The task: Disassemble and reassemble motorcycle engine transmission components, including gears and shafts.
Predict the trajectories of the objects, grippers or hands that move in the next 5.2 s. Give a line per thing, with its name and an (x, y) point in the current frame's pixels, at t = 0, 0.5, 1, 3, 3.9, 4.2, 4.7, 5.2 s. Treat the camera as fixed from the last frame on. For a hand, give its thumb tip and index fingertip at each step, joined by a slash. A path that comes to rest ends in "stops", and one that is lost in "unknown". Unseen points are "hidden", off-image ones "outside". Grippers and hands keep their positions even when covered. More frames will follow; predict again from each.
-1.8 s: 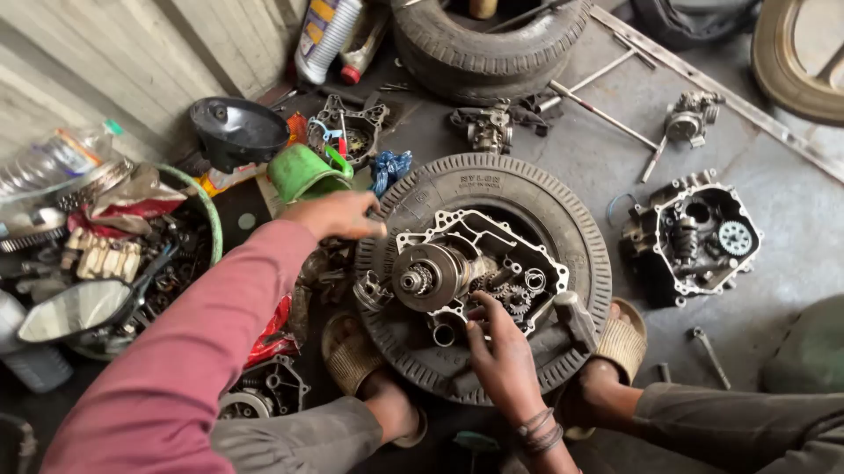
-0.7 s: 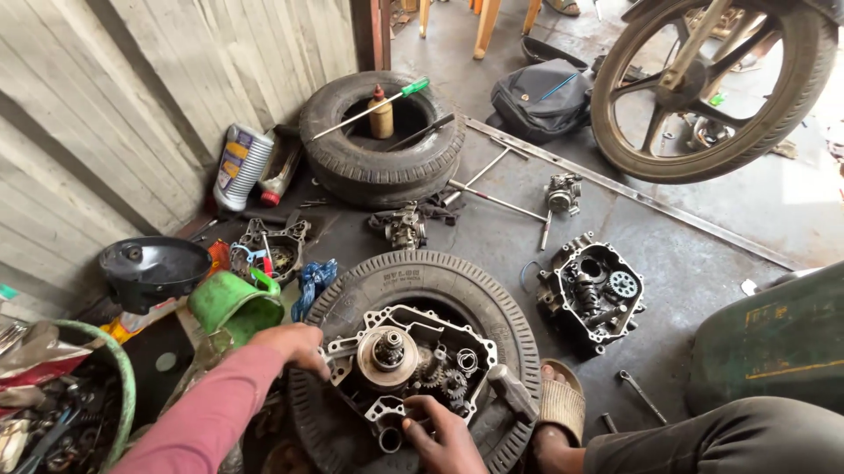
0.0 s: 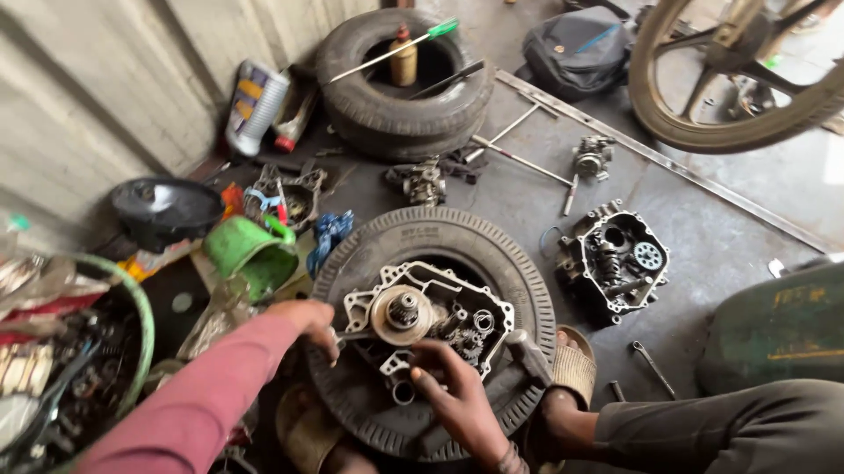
crankshaft with connecting rod and piston: (398, 315) (387, 325) (389, 337) hidden (411, 319) (396, 329) (424, 310) (406, 313)
short sledge hammer: (521, 371) (521, 371) (521, 371) hidden (521, 374) (502, 378) (506, 352) (495, 359)
left hand: (331, 368)/(322, 342) (326, 369)/(324, 346) (329, 367)/(342, 336) (383, 294)/(375, 282) (358, 372)/(349, 352) (365, 333)/(356, 304) (414, 307)/(413, 296) (377, 282)/(389, 284)
right hand: (414, 373)/(412, 350) (393, 290)/(386, 289) (393, 300)/(384, 302) (385, 279)/(389, 276) (532, 303)/(542, 301) (522, 345)/(550, 347) (484, 360)/(530, 374) (459, 377)/(459, 380)

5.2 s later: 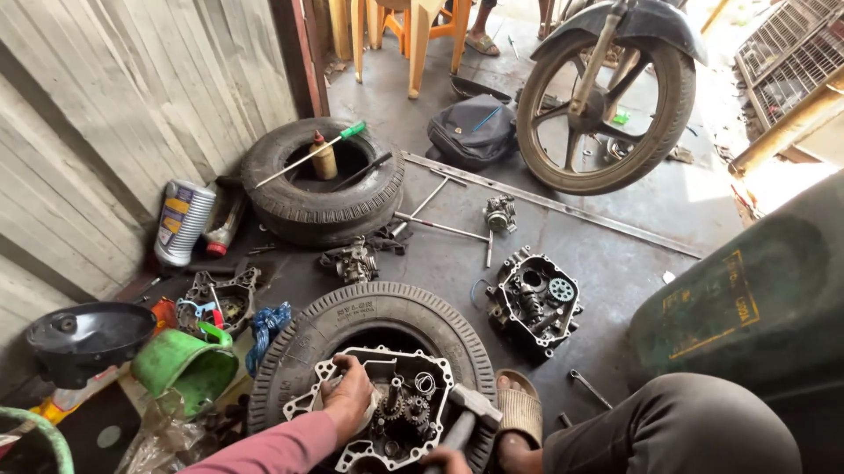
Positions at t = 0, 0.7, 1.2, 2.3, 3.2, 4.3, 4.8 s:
crankshaft with connecting rod and piston: (361, 402) (381, 423) hidden hidden (361, 401) (378, 405) (355, 419)
short sledge hammer: (467, 420) (494, 431) outside outside (500, 391) stops
crankcase half with transmission gears: (382, 406) (417, 409) (413, 407) (414, 404) (405, 406) (417, 393) (401, 405)
left hand: (325, 379)/(340, 377) (362, 418)/(363, 405) (356, 429)/(350, 414) (364, 407)/(340, 402) (351, 393)/(359, 401) (352, 366)/(349, 361) outside
right hand: (437, 451)/(440, 454) (455, 467)/(462, 457) outside outside (411, 431)/(407, 396) (364, 409)/(378, 362) (348, 404)/(352, 390)

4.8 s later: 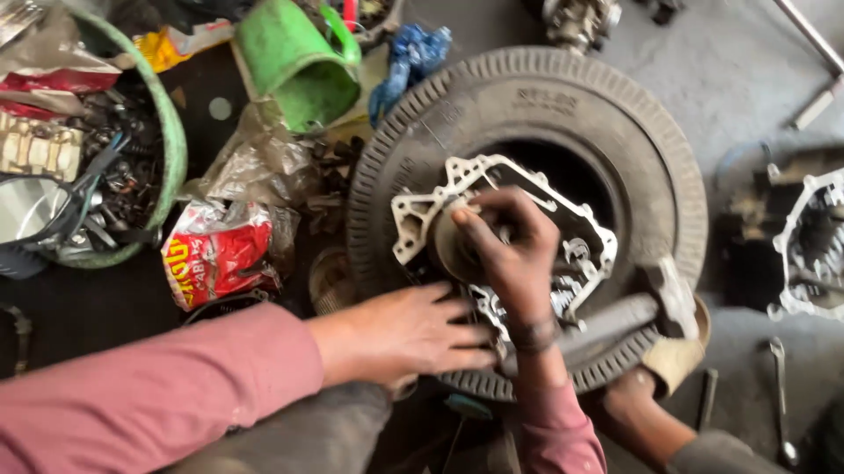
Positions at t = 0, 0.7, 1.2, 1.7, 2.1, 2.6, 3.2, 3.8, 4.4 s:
crankshaft with connecting rod and piston: (462, 242) (413, 200) (409, 205) (424, 189) (402, 56) (296, 48) (280, 96) (253, 151) (284, 113)
crankcase half with transmission gears: (514, 244) (499, 248) (510, 267) stops
left hand: (422, 369)/(490, 355) (385, 305)/(382, 271) (351, 315)/(353, 258) (399, 373)/(475, 319) (364, 129)/(378, 126) (263, 96)/(282, 99) (263, 138)/(276, 144) (312, 191)/(321, 191) (312, 186)/(287, 171)
right hand: (462, 216)/(478, 201) (486, 191)/(465, 217) (616, 273)/(596, 257) (479, 267)/(549, 254) outside outside (227, 9)/(261, 39) (191, 122)/(213, 117) (633, 220)/(630, 184)

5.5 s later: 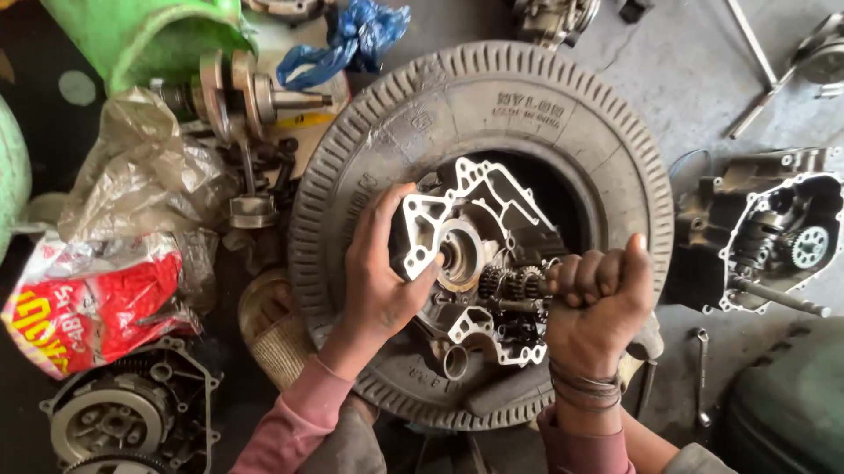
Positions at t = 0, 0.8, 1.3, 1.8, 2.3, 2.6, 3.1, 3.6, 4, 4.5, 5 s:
crankcase half with transmission gears: (477, 263) (516, 256) (524, 256) (513, 266) (518, 254) (511, 261) (544, 292) stops
short steel shift fork rod: hidden hidden hidden hidden hidden hidden hidden hidden (672, 449) outside (759, 293)
left hand: (432, 254)/(407, 185) (440, 281)/(387, 228) (435, 296)/(395, 239) (428, 300)/(396, 243) (427, 290)/(399, 238) (429, 289)/(397, 238) outside/(501, 353) outside outside/(614, 415) (502, 396)/(436, 381) (459, 350)/(397, 364)
right hand: (642, 240)/(611, 295) (656, 265)/(624, 325) (647, 283)/(612, 339) (652, 292)/(624, 341) (657, 277)/(620, 329) outside/(790, 299) (558, 353)/(567, 351) (558, 322)/(574, 326) outside outside (786, 297)/(767, 282)

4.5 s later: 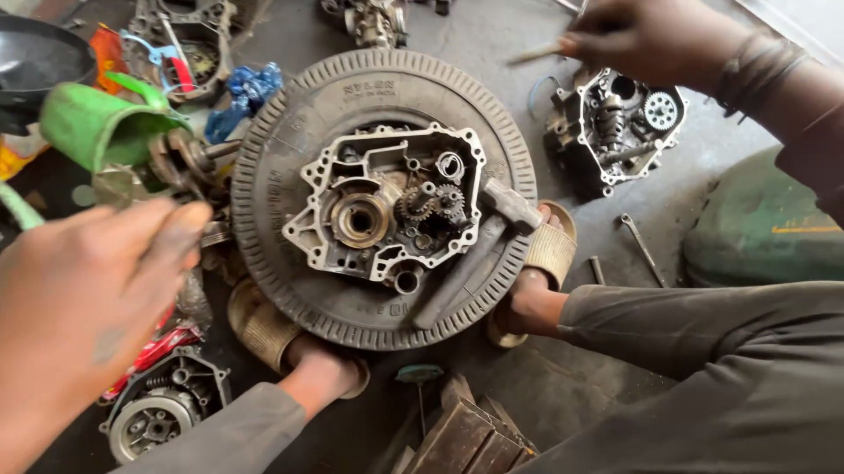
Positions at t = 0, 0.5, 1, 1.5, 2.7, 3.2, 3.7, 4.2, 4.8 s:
short steel shift fork rod: (541, 54) (601, 134) (568, 155) (537, 175) (650, 187) (633, 146) hidden hidden hidden
left hand: (204, 224)/(180, 238) (215, 226)/(195, 256) (241, 246)/(224, 234) (241, 257)/(229, 246) (140, 243)/(144, 208) (176, 243)/(164, 205) (215, 259)/(199, 217) (227, 288)/(212, 252) (239, 340)/(211, 320)
right hand: (571, 49)/(570, 52) (619, 127)/(606, 124) (608, 139)/(593, 135) (601, 155)/(591, 151) (648, 179)/(651, 166) (630, 149)/(629, 138) (604, 113)/(615, 98) (451, 183)/(422, 140) (395, 265)/(353, 214)

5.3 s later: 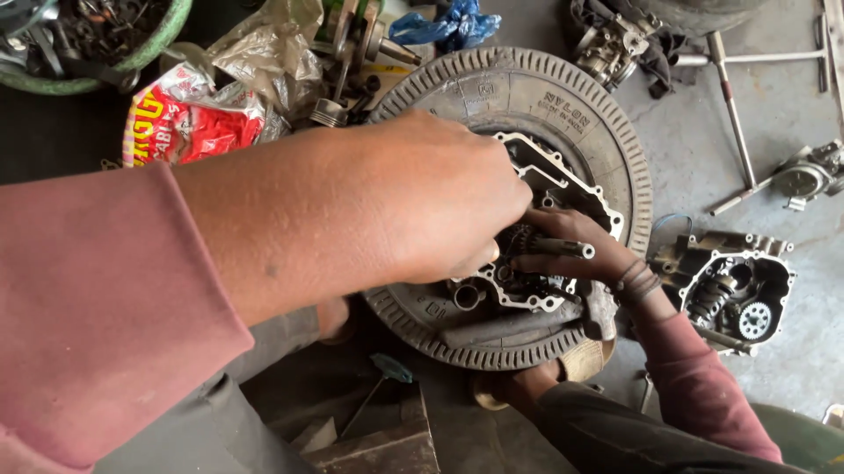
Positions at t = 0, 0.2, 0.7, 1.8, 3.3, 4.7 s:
small dark shift fork: hidden hidden hidden (570, 267) (700, 268) hidden
left hand: (475, 254)/(461, 234) (457, 244)/(442, 225) (409, 191)/(397, 172) (379, 136)/(377, 119) (471, 183)/(472, 146) (477, 199)/(472, 155)
right hand: (521, 268)/(513, 219) (518, 266)/(512, 226) (534, 258)/(527, 223) (583, 274)/(613, 272) (727, 280)/(732, 279) (631, 274)/(632, 232)

